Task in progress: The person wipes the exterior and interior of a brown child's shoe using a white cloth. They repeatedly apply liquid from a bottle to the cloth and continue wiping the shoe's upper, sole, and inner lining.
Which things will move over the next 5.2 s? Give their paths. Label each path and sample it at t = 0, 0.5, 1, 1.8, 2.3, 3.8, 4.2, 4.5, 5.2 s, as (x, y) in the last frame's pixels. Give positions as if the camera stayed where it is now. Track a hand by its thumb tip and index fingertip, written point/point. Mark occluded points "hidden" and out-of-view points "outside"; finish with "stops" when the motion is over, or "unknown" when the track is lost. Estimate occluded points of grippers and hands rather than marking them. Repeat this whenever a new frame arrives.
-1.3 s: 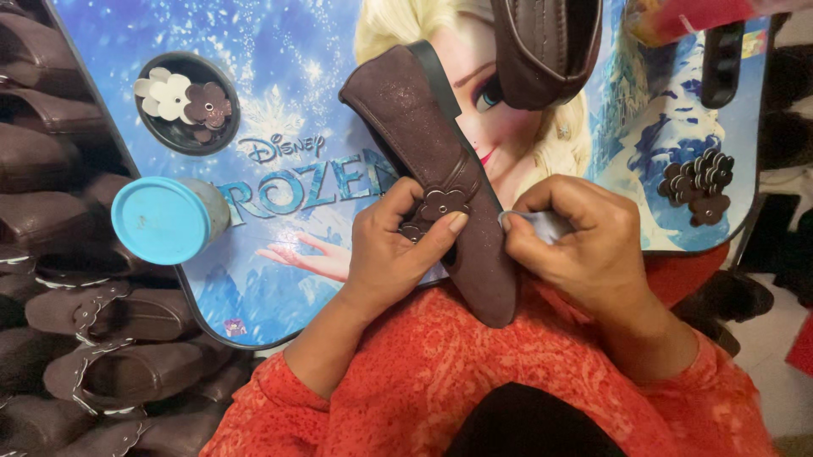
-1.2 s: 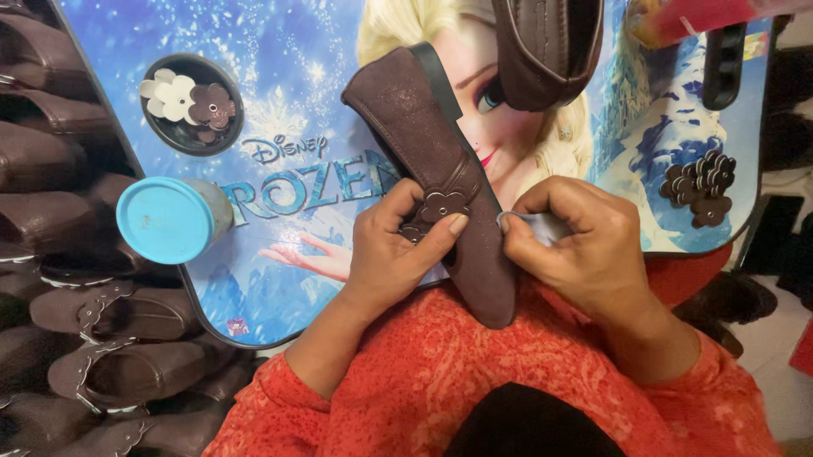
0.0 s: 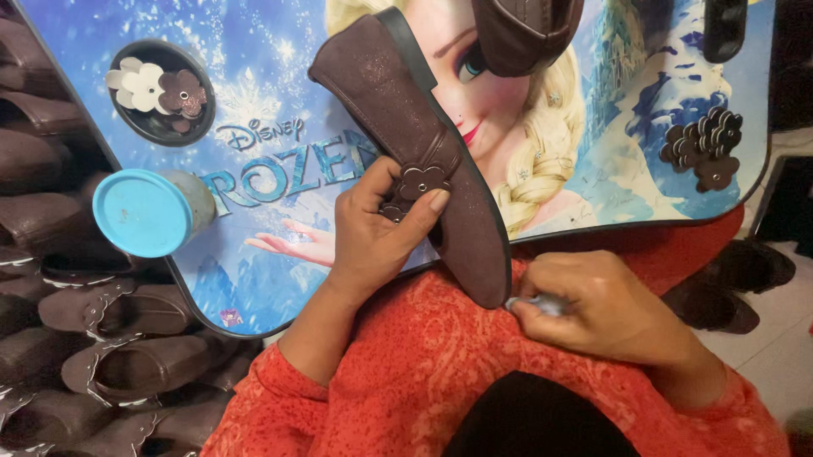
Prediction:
brown child's shoe with flower strap: (419, 155) (413, 153) (399, 160) (410, 159) (401, 160) (409, 174) (412, 173) (412, 173) (389, 114)
small white cloth: (540, 305) (651, 199) outside hidden hidden (407, 102) (423, 96) (471, 166) (544, 191)
plastic bottle with pink label and yellow cap: outside outside outside outside (779, 44) outside stops
left hand: (442, 196)/(424, 190) (433, 194)/(416, 191) (393, 182)/(390, 175) (363, 169)/(384, 157) (354, 168)/(374, 156) (380, 153)/(382, 131) (383, 152)/(386, 130) (386, 160)/(397, 144) (431, 158)/(377, 110)
right hand: (518, 308)/(532, 300) (522, 319)/(509, 305) outside outside (772, 21)/outside (437, 127)/(415, 97) (453, 132)/(432, 94) (499, 180)/(481, 151) (536, 185)/(535, 164)

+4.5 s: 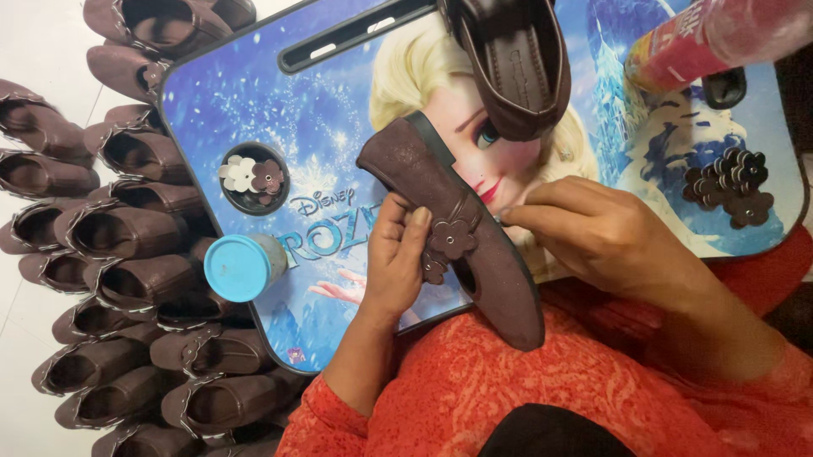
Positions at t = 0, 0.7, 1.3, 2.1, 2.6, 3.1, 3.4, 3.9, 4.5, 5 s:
brown child's shoe with flower strap: (455, 226) (429, 180) (404, 189) (391, 173) (410, 169) (437, 182) (441, 179) (476, 249) (489, 249) (456, 243)
small white cloth: (504, 218) (582, 236) (527, 258) (537, 210) (515, 236) (558, 231) (564, 232) (599, 216) (618, 224) (621, 187)
left hand: (429, 217)/(438, 203) (466, 214)/(416, 180) (497, 221)/(506, 178) (504, 228)/(472, 166) (525, 221)/(503, 158) (359, 234)/(304, 195) (356, 222)/(319, 149) (421, 325)/(371, 266) (431, 336)/(381, 274) (357, 290)/(362, 251)
right hand: (533, 229)/(512, 205) (573, 231)/(570, 211) (544, 270)/(535, 251) (535, 227)/(547, 209) (540, 246)/(544, 232) (563, 229)/(560, 219) (565, 230)/(563, 221) (603, 219)/(606, 208) (594, 247)/(592, 235) (622, 201)/(626, 192)

